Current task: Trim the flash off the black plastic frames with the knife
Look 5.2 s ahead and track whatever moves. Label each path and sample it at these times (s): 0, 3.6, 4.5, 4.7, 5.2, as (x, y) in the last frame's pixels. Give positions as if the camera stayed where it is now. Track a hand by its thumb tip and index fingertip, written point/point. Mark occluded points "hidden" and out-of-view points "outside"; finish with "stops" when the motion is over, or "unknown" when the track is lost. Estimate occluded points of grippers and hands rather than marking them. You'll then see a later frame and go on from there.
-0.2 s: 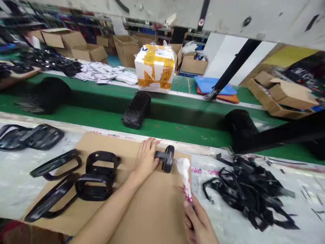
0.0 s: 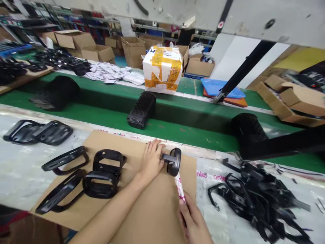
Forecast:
mallet with white taped head: hidden (197, 192) (194, 172) (191, 179) (184, 192)
black plastic frame with slotted plate: (173, 161) (172, 163) (179, 168) (173, 160) (176, 162)
left hand: (160, 155)/(165, 148) (164, 163)/(163, 152) (170, 164)/(174, 159) (163, 157)/(169, 152) (164, 158)/(169, 150)

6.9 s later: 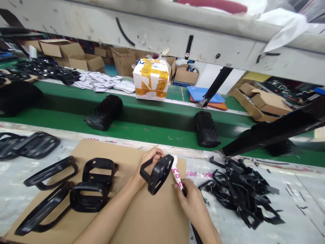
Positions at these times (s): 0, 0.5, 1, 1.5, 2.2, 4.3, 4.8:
mallet with white taped head: (182, 188) (186, 201) (186, 201) (186, 201) (186, 201) (180, 194) (180, 196)
black plastic frame with slotted plate: (158, 174) (166, 173) (167, 175) (169, 179) (167, 174) (169, 162) (170, 163)
left hand: (158, 152)/(162, 155) (165, 155)/(164, 157) (166, 158)/(170, 156) (167, 161)/(171, 160) (167, 156)/(169, 156) (158, 161)/(163, 148) (158, 158)/(162, 148)
right hand: (177, 183)/(177, 186) (168, 160)/(164, 155) (170, 164)/(168, 157) (170, 167)/(167, 162) (168, 164)/(168, 160) (178, 192)/(175, 187) (182, 192)/(180, 191)

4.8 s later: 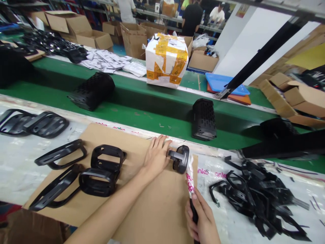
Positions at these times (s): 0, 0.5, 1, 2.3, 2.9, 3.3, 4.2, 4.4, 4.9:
mallet with white taped head: (192, 197) (196, 196) hidden (191, 185) (197, 184) (208, 196) stops
black plastic frame with slotted plate: (180, 159) (182, 159) (182, 158) (166, 166) (166, 167) (166, 168) (175, 170) (178, 167) (184, 161)
left hand: (167, 152)/(172, 142) (169, 153)/(172, 142) (169, 150)/(172, 142) (168, 147)/(170, 157) unknown

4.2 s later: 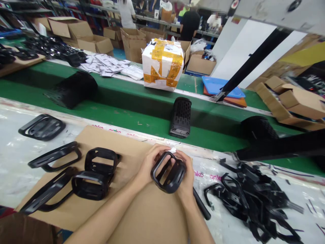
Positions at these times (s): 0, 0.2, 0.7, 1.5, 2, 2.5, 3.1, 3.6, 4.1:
mallet with white taped head: (196, 197) (196, 197) (196, 197) (196, 197) (196, 197) (196, 197) (196, 197) (172, 167) (173, 168)
black plastic frame with slotted plate: (169, 172) (172, 170) (177, 163) (175, 178) (177, 177) (170, 172) (172, 171) outside outside
left hand: (169, 155)/(171, 150) (167, 155)/(171, 151) (169, 156)/(165, 154) (174, 169)/(172, 171) (175, 165)/(172, 170) (168, 150)/(163, 165) (169, 154)/(165, 166) outside/(18, 148) outside

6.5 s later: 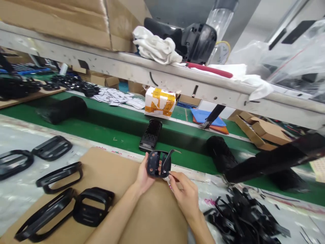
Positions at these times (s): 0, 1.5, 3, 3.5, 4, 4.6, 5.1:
mallet with white taped head: (168, 181) (168, 181) (168, 181) (168, 181) (168, 181) (168, 181) (181, 198)
black plastic frame with slotted plate: (158, 165) (168, 175) (181, 178) (182, 177) (182, 178) (165, 170) (158, 173)
left hand: (151, 151)/(159, 159) (167, 166)/(163, 168) (169, 169)/(169, 178) (172, 172)/(172, 182) (172, 172)/(171, 183) (164, 169)/(163, 172) (153, 167)/(154, 168)
right hand: (171, 177)/(166, 174) (164, 190)/(178, 164) (186, 180)/(187, 165) unknown

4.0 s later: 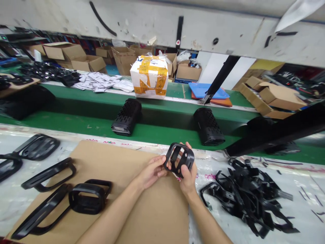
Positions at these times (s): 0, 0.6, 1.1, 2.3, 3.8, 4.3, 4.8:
mallet with white taped head: (163, 166) (163, 166) (181, 178) (176, 187) (178, 187) (196, 182) (182, 176)
black plastic frame with slotted plate: (179, 160) (161, 154) (155, 157) (165, 158) (165, 157) (163, 162) (160, 170)
left hand: (167, 157)/(168, 166) (160, 153)/(159, 156) (149, 152)/(151, 153) (154, 157)/(156, 148) (153, 156)/(156, 148) unknown
right hand: (183, 164)/(186, 144) (164, 179)/(179, 146) (179, 179)/(177, 177) (172, 192)/(172, 185) (172, 193)/(173, 184) (182, 190)/(186, 183) (169, 186)/(170, 179)

